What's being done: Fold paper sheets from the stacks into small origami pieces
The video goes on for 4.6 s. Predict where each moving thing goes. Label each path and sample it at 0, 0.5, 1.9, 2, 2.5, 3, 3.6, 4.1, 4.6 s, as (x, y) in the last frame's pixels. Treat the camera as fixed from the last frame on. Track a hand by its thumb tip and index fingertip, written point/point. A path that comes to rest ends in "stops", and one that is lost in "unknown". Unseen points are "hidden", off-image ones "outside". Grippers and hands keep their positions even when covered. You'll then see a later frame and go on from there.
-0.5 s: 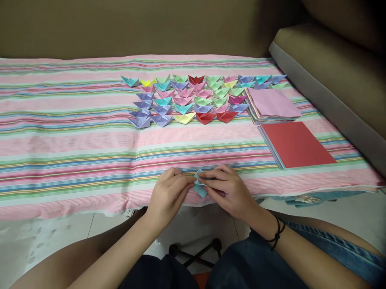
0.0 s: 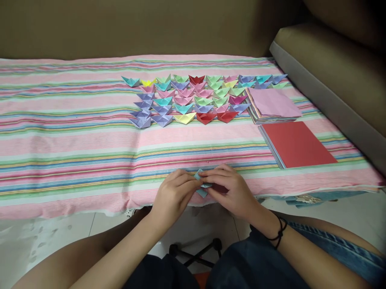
left hand: (199, 188)/(207, 185) (202, 189)/(209, 186) (197, 176)/(201, 172) (197, 177)/(198, 170) (195, 177)/(200, 172) (197, 191)/(203, 180) (197, 186)/(201, 183) (195, 180)/(198, 182) (194, 181)/(205, 175)
right hand: (208, 185)/(199, 184) (211, 187)/(210, 184) (207, 175)/(212, 181) (207, 175)/(212, 180) (207, 175)/(203, 171) (209, 183)/(200, 188) (203, 182)/(202, 184) (205, 176)/(205, 171) (205, 174)/(204, 166)

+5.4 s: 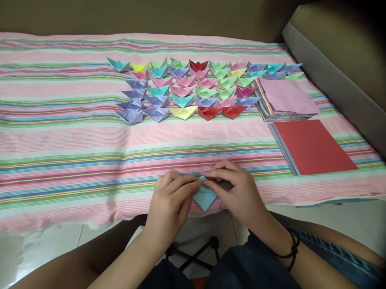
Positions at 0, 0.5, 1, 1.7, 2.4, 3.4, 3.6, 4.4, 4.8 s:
light blue folded origami paper: (204, 194) (204, 195) (207, 196) (209, 204) (209, 207) (209, 207) (211, 207) (203, 193) (201, 188)
left hand: (195, 190)/(207, 184) (193, 188)/(201, 179) (206, 188)/(206, 181) (210, 193)/(208, 187) (210, 196)/(205, 175) (217, 200)/(208, 183) (212, 195)/(214, 188) (209, 189)/(200, 180) (205, 184)/(195, 180)
right hand: (206, 179)/(201, 176) (208, 181)/(205, 181) (212, 187)/(211, 179) (212, 188)/(210, 185) (211, 189)/(211, 189) (212, 193)/(214, 183) (213, 190)/(215, 180) (202, 191)/(209, 198) (202, 186)/(206, 187)

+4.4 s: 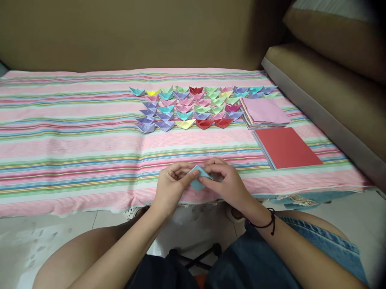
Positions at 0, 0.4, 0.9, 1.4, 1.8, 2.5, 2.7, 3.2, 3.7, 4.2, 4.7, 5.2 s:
light blue folded origami paper: (198, 177) (197, 173) (199, 175) (199, 174) (197, 174) (201, 180) (203, 177) (205, 173) (206, 169) (205, 162) (200, 164) (199, 173)
left hand: (202, 172)/(196, 168) (199, 168)/(193, 167) (200, 170)/(196, 162) (198, 170)/(196, 159) (198, 167)/(194, 158) (202, 173)/(195, 157) (204, 173)/(196, 157) (202, 171)/(194, 158) (201, 176)/(201, 168) (197, 176)/(199, 169) (201, 175)/(194, 170) (196, 173)/(198, 171)
right hand: (198, 177)/(204, 182) (198, 172)/(201, 174) (201, 172)/(204, 176) (200, 172)/(204, 177) (203, 170)/(200, 174) (199, 178)/(205, 183) (201, 175)/(204, 180) (204, 171)/(204, 173) (209, 170)/(205, 175) (217, 166)/(233, 140) (216, 173)/(205, 170) (205, 172)/(204, 170)

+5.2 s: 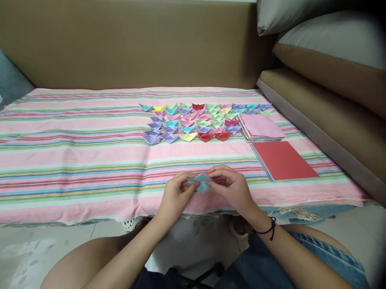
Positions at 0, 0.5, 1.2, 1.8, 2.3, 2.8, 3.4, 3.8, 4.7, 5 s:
light blue folded origami paper: (202, 182) (203, 186) (203, 187) (200, 178) (202, 183) (203, 190) (204, 189) (204, 187) (203, 183) (202, 183)
left hand: (199, 183)/(201, 181) (197, 182)/(200, 183) (199, 190)/(203, 183) (205, 179)/(204, 178) (205, 183)/(195, 175) (196, 191)/(200, 185) (201, 201)/(204, 192) (201, 195)/(204, 191) (200, 187)/(203, 191) (199, 187)/(202, 183)
right hand: (207, 181)/(206, 179) (210, 179)/(205, 182) (211, 184)/(203, 180) (205, 178)/(204, 174) (207, 179)/(208, 178) (209, 184)/(204, 184) (211, 196)/(207, 192) (212, 193)/(207, 193) (208, 188)/(205, 187) (207, 184)/(206, 186)

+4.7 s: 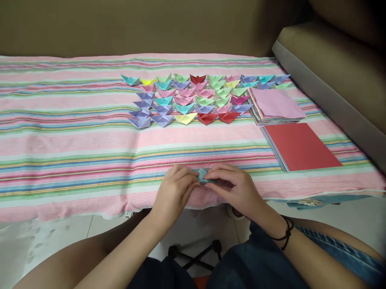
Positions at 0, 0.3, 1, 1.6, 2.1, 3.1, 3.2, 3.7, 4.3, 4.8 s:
left hand: (199, 182)/(203, 185) (198, 181)/(202, 177) (196, 177)/(207, 175) (195, 176)/(203, 168) (193, 176)/(200, 169) (200, 179)/(204, 173) (200, 179)/(204, 173) (201, 178)/(203, 173) (190, 177)/(203, 171) (200, 182)/(205, 175)
right hand: (208, 182)/(205, 182) (207, 177)/(206, 180) (204, 173)/(207, 169) (204, 172)/(204, 175) (204, 170)/(204, 175) (205, 178)/(209, 174) (207, 178)/(210, 173) (213, 177)/(206, 176) (213, 176)/(202, 178) (213, 178)/(205, 179)

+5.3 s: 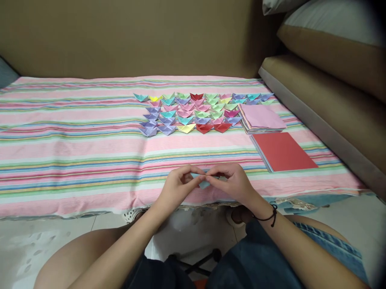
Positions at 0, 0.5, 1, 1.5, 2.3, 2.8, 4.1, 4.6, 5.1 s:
light blue folded origami paper: (204, 181) (200, 179) (201, 174) (200, 173) (201, 167) (200, 168) (198, 167) (195, 168) (193, 171)
left hand: (206, 177)/(204, 177) (201, 172)/(199, 176) (199, 167)/(196, 170) (200, 170)/(199, 171) (202, 174)/(196, 166) (202, 172)/(199, 165) (194, 171)/(198, 164) (200, 173)/(193, 164) (194, 166)/(189, 166)
right hand: (207, 176)/(205, 181) (202, 174)/(203, 179) (207, 169)/(207, 172) (203, 175)/(204, 173) (205, 171)/(204, 166) (207, 169)/(198, 166) (207, 167)/(197, 163) (199, 173)/(199, 166) (195, 174)/(196, 185)

